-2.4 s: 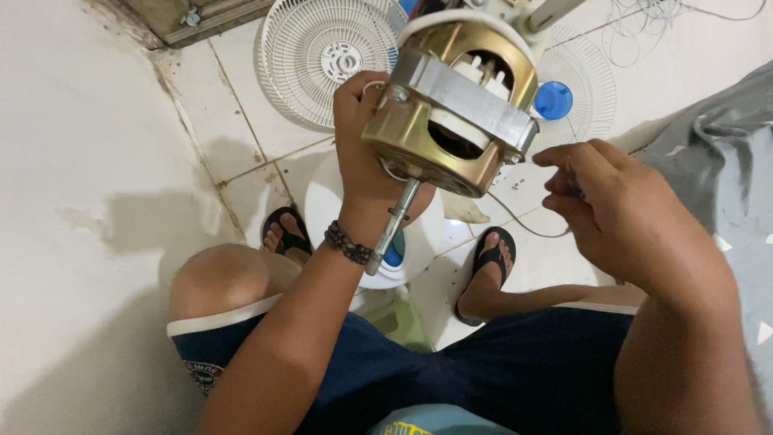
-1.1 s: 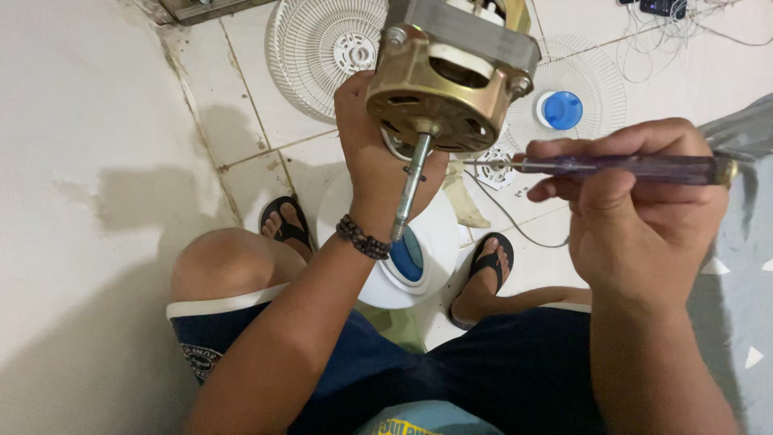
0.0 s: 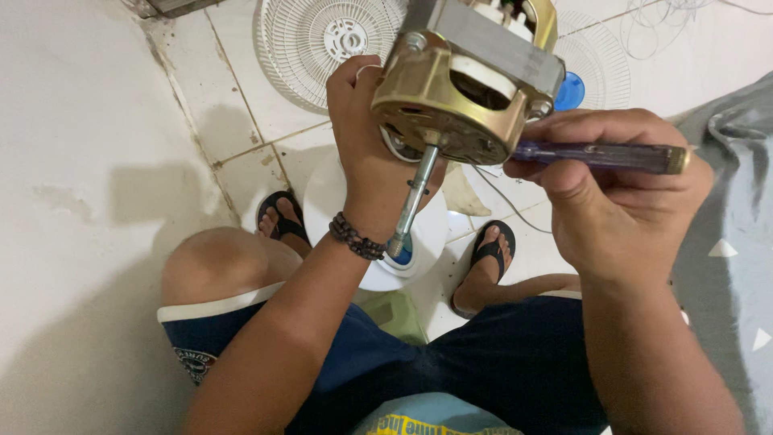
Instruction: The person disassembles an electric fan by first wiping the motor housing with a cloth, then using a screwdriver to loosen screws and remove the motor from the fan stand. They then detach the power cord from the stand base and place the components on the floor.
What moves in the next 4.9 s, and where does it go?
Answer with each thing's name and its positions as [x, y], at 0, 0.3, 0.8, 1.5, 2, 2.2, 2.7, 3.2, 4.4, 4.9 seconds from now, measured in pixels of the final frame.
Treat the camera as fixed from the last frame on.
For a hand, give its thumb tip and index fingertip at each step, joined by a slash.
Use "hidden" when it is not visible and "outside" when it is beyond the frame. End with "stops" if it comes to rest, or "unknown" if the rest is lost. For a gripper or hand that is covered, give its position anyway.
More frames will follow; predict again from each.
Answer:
white fan stand with motor: [453, 103] [468, 114] [460, 118] [453, 125] [450, 135] [446, 138] [443, 136] [453, 129] [446, 150] [431, 149]
purple-handled screwdriver: [580, 155] [585, 165] [576, 157] [584, 147] [569, 123] [565, 121] [578, 127] [580, 201] [578, 151] [586, 150]
left hand: [455, 130]/[389, 66] [455, 127]/[415, 86] [455, 128]/[410, 88] [462, 125]/[405, 66] [445, 112]/[414, 75] [433, 108]/[412, 80] [429, 105]/[397, 64] [451, 129]/[411, 87] [419, 106]/[397, 78] [396, 102]/[367, 61]
right hand: [558, 172]/[555, 130] [531, 177]/[545, 146] [526, 167]/[521, 147] [557, 146]/[532, 149] [528, 133]/[524, 132] [519, 138]/[525, 142] [553, 128]/[534, 136] [547, 208]/[558, 182] [550, 160]/[534, 147] [581, 160]/[557, 158]

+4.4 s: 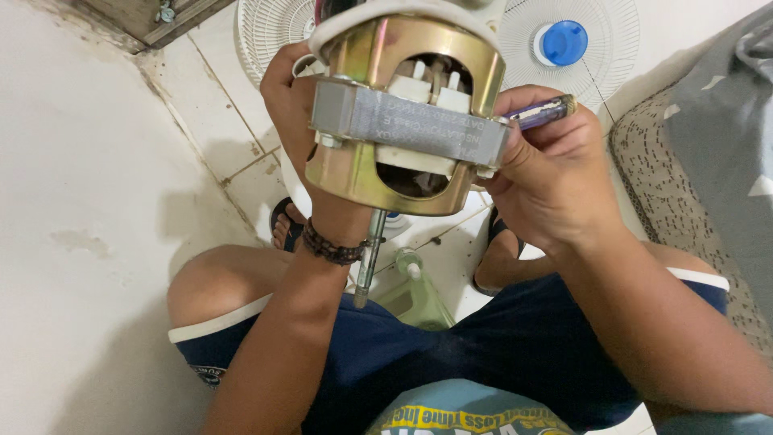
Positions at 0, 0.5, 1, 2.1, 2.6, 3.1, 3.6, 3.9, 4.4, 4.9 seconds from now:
white fan stand with motor: [405, 135] [393, 136] [399, 133] [382, 150] [385, 145] [384, 146] [338, 138] [323, 135] [348, 142] [363, 140]
purple-handled screwdriver: [535, 115] [542, 112] [539, 126] [507, 225] [519, 207] [533, 175] [498, 165] [488, 172] [493, 164] [509, 148]
left hand: [364, 94]/[339, 69] [344, 95]/[310, 57] [367, 107]/[339, 80] [333, 80]/[301, 81] [332, 83]/[299, 75] [320, 72]/[293, 70] [331, 102]/[279, 68] [343, 132]/[291, 101] [326, 98]/[268, 66] [287, 55]/[269, 31]
right hand: [505, 129]/[490, 118] [537, 124]/[514, 126] [509, 146]/[494, 139] [447, 221]/[484, 185] [470, 213]/[490, 175] [486, 186]/[488, 161] [493, 183]/[477, 161] [505, 185]/[485, 171] [496, 174]/[475, 166] [487, 164]/[472, 153]

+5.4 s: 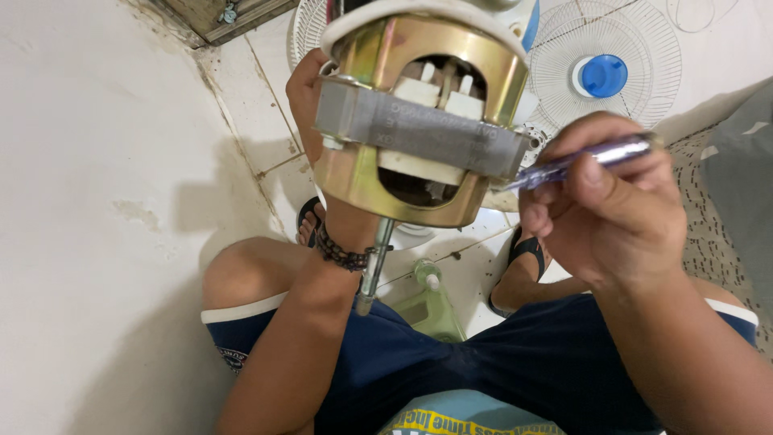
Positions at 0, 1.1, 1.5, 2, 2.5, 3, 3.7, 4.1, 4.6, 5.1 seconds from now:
white fan stand with motor: [417, 135] [468, 143] [465, 155] [466, 156] [466, 166] [472, 164] [452, 133] [469, 146] [460, 146] [461, 134]
purple-handled screwdriver: [568, 166] [525, 252] [532, 271] [543, 249] [575, 233] [593, 227] [528, 245] [567, 237] [586, 233] [522, 244]
left hand: [374, 95]/[334, 58] [446, 119]/[394, 96] [436, 112]/[386, 94] [425, 111]/[386, 100] [420, 102]/[383, 97] [417, 100]/[382, 94] [431, 112]/[369, 89] [420, 96]/[379, 94] [413, 100]/[375, 94] [441, 111]/[381, 95]
right hand: [582, 169]/[564, 166] [492, 239]/[502, 226] [480, 257]/[508, 249] [497, 247]/[499, 260] [530, 237]/[508, 218] [558, 233]/[540, 226] [505, 240]/[510, 222] [518, 235]/[509, 234] [562, 249]/[545, 219] [483, 241]/[502, 221]

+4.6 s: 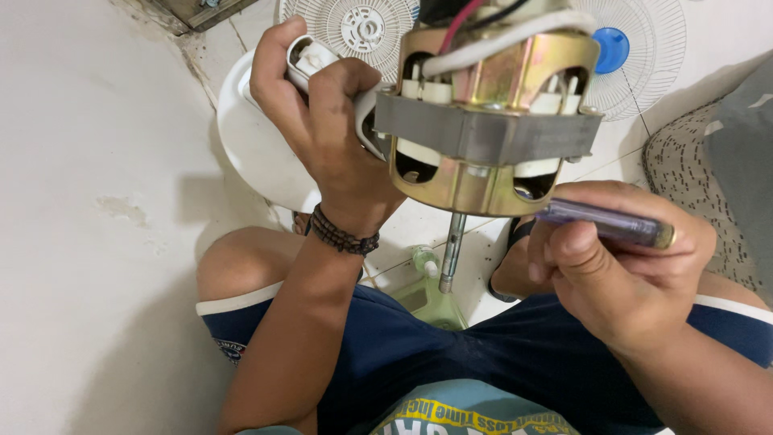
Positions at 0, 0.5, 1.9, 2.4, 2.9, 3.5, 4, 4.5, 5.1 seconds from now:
white fan stand with motor: [459, 130] [460, 118] [329, 106] [394, 127] [393, 128] [378, 124] [376, 108] [361, 90] [357, 90]
purple-handled screwdriver: [592, 219] [525, 232] [617, 205] [625, 226] [552, 226] [520, 228] [546, 225] [509, 218] [506, 215]
left hand: [409, 82]/[368, 76] [438, 93]/[375, 77] [457, 148]/[482, 124] [461, 216]/[507, 205] [467, 232]/[517, 214] [463, 237]/[512, 217] [470, 208]/[518, 203] [465, 201]/[466, 204] [476, 195]/[475, 199]
right hand: [567, 236]/[549, 205] [484, 229]/[504, 207] [626, 244]/[624, 247] [622, 257]/[629, 229] [599, 262]/[563, 230] [553, 256]/[529, 235] [573, 251]/[549, 224] [557, 247]/[512, 224] [555, 241]/[520, 220]

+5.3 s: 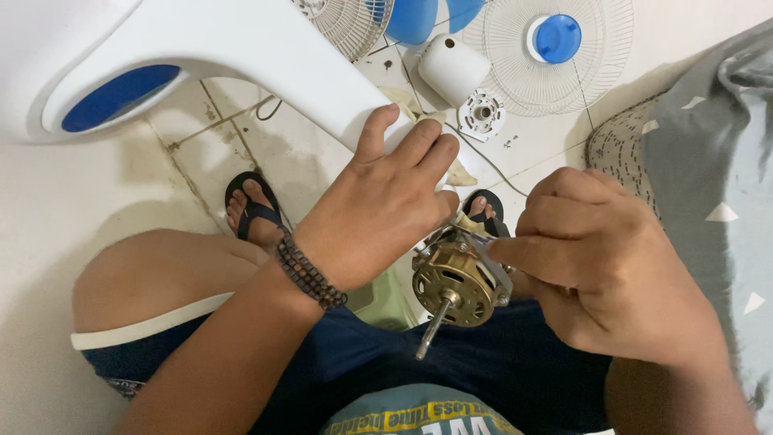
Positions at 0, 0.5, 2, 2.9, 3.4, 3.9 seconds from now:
white fan stand with motor: [290, 66] [284, 64] [338, 93] [290, 86] [356, 127] [373, 117]
purple-handled screwdriver: [481, 244] [570, 235] [596, 283] outside [454, 121] hidden
left hand: [430, 208]/[430, 211] [406, 190]/[419, 201] [382, 232]/[446, 232] [429, 203]/[441, 170] [412, 139]/[385, 48] [322, 118]/[299, 68]
right hand: [520, 279]/[495, 253] [563, 260]/[575, 256] [619, 318]/[611, 281] [752, 129]/[768, 127] [463, 143]/[457, 136] [459, 152]/[443, 162]

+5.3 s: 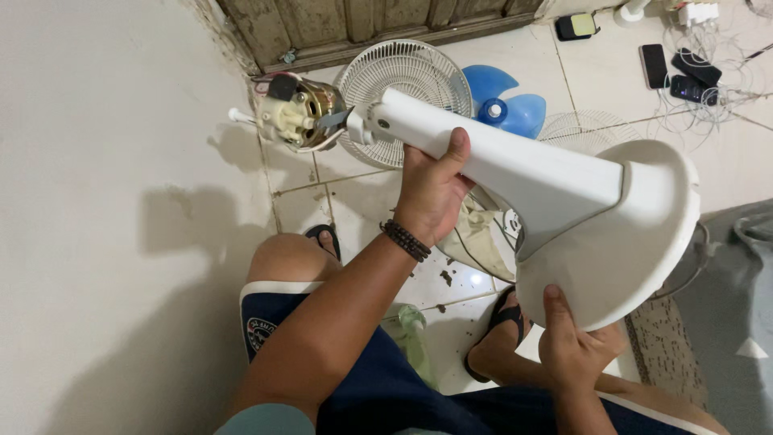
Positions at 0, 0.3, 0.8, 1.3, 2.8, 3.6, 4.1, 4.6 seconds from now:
white fan stand with motor: [513, 169] [510, 173] [491, 175] [461, 210] [419, 211] [437, 207] [455, 195] [450, 193]
purple-handled screwdriver: hidden hidden [641, 323] [727, 199] [568, 293] [524, 309] [529, 308] [525, 332]
left hand: [461, 133]/[446, 117] [446, 122]/[428, 108] [417, 98]/[413, 99] [418, 109]/[428, 116] [384, 120]/[419, 131] [393, 117]/[428, 126] [396, 105]/[424, 118] [395, 109]/[419, 121]
right hand: [555, 288]/[558, 285] [533, 288]/[531, 289] [606, 350]/[623, 322] outside/[730, 238] [522, 326]/[566, 245] [475, 315]/[542, 230] [488, 314]/[547, 234] [510, 321]/[546, 275]

